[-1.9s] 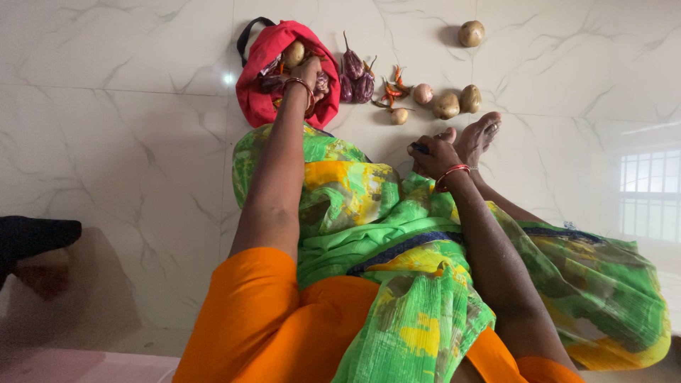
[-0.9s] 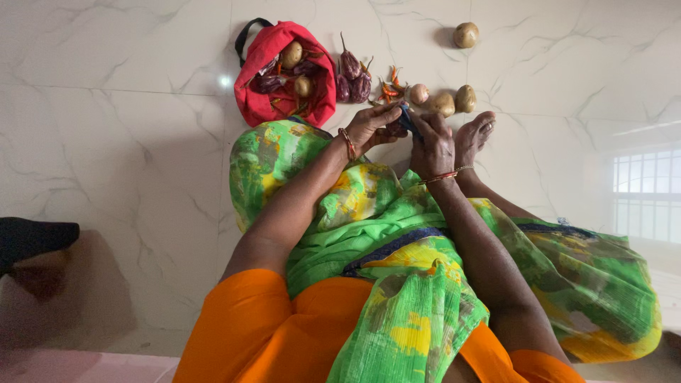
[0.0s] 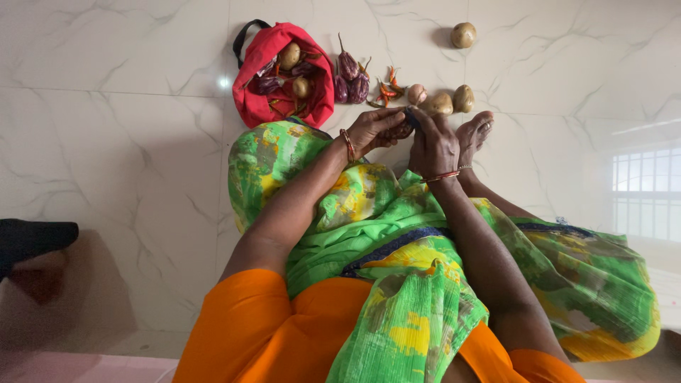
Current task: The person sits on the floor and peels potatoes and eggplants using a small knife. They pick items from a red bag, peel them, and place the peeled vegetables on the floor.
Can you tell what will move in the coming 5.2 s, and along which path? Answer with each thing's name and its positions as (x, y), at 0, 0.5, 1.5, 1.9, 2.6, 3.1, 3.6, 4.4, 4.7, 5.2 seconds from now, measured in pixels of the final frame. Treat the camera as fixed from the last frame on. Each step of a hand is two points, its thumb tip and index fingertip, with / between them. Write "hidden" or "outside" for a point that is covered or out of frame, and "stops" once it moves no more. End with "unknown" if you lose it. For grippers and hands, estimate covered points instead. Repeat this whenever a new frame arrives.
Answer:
striped purple eggplant: (401, 128) (406, 130) (399, 125) (401, 124) (406, 107) (408, 106) (402, 106) (404, 125) (402, 117) (398, 127)

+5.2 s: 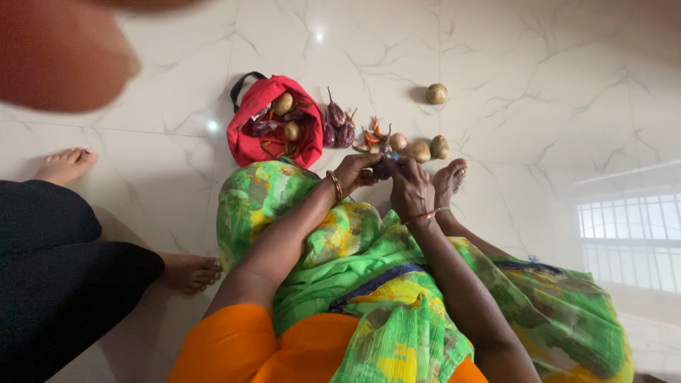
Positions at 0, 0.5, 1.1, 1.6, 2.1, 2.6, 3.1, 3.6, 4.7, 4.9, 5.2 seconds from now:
dark blue cloth: (385, 166) (379, 183) (383, 168) (390, 162) (390, 162) (386, 164) (384, 164) (380, 166) (383, 166) (386, 164) (376, 166)
striped purple eggplant: (379, 168) (373, 185) (377, 171) (384, 176) (383, 176) (381, 171) (381, 163) (382, 156) (378, 167) (379, 172) (381, 156)
left hand: (377, 155)/(384, 164) (371, 170)/(376, 177) (374, 155)/(379, 161) (380, 161)/(387, 166) (379, 163)/(385, 165) (377, 159)/(383, 164) (376, 155)/(380, 162) (373, 152)/(381, 159) (373, 154)/(380, 164) (378, 154)/(380, 165) (369, 151)/(376, 159)
right hand: (397, 178)/(387, 158) (393, 196)/(379, 174) (397, 175)/(386, 157) (401, 171)/(390, 151) (401, 173)/(391, 155) (398, 174)/(390, 158) (398, 175)/(389, 158) (395, 176)/(385, 161) (397, 177)/(385, 158) (399, 176)/(389, 156) (393, 179)/(382, 162)

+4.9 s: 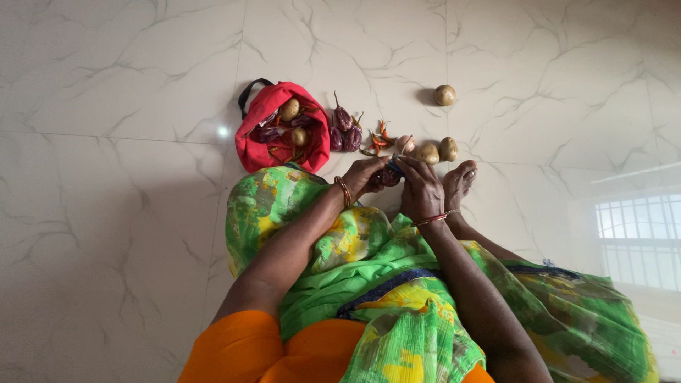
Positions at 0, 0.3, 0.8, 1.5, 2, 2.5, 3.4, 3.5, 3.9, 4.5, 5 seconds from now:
striped purple eggplant: (387, 176) (389, 159) (391, 158) (390, 159) (388, 158) (389, 163) (387, 160) (390, 166) stops

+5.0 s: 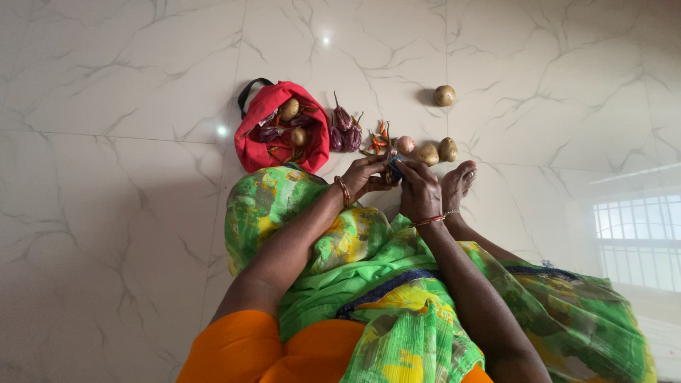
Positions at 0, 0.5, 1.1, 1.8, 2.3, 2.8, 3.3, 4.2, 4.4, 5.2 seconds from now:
dark blue cloth: (395, 168) (399, 167) (398, 166) (401, 167) (400, 174) (397, 196) stops
striped purple eggplant: (389, 171) (391, 175) (390, 175) (392, 174) (389, 176) (350, 129) (347, 134) (341, 136) stops
left hand: (386, 162)/(394, 161) (389, 164)/(396, 164) (388, 162)/(395, 165) (390, 159)/(398, 168) (387, 163)/(393, 167) (364, 130)/(354, 131) (344, 133)/(341, 124) (273, 124)/(265, 117) (281, 128)/(257, 114) (291, 136)/(283, 134)
right hand: (407, 180)/(398, 162) (410, 178)/(402, 161) (408, 179)/(400, 160) (409, 179)/(402, 157) (406, 177)/(400, 159) (398, 193)/(393, 188) (395, 195)/(394, 190) (399, 199)/(392, 191) stops

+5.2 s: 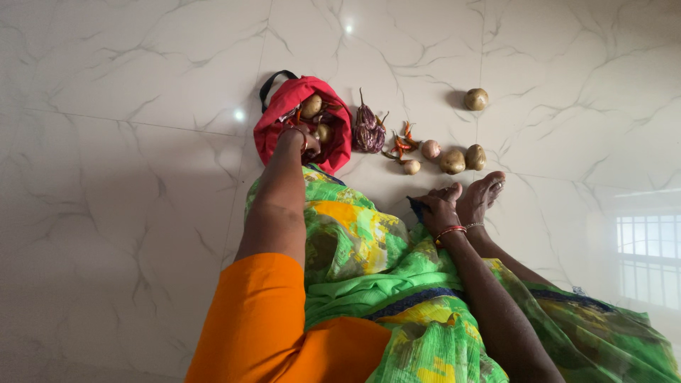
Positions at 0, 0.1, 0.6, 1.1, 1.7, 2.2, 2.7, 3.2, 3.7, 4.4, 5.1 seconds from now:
left hand: (315, 137)/(306, 133) (320, 136)/(311, 132) (295, 130)/(287, 127) (329, 146)/(317, 124) (332, 144)/(324, 131) (303, 138)/(298, 133) (293, 102)/(287, 95) (286, 93)/(281, 92) (274, 63)/(268, 56) (294, 116)/(288, 89) (302, 124)/(293, 115)

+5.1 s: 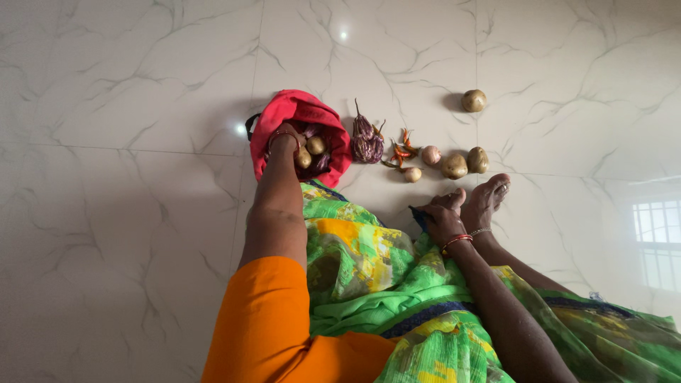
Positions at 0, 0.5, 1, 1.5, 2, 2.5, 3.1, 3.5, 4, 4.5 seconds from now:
dark blue cloth: (419, 217) (418, 216) (429, 196) (436, 191) (428, 191) (430, 195) (436, 197) stops
orange-red chili pepper: hidden hidden (346, 128) (408, 163) (421, 185) stops
left hand: (302, 141)/(293, 133) (288, 124)/(282, 120) (345, 120)/(342, 123) (397, 152)/(399, 153) (422, 183)/(418, 186) (421, 179)/(416, 185) (419, 181)/(421, 181) (420, 184)/(420, 184) (420, 179)/(415, 183) (419, 178)/(414, 181)
right hand: (425, 218)/(417, 210) (425, 220)/(416, 210) (434, 198)/(434, 186) (441, 191)/(440, 180) (427, 194)/(426, 185) (430, 194)/(431, 189) stops

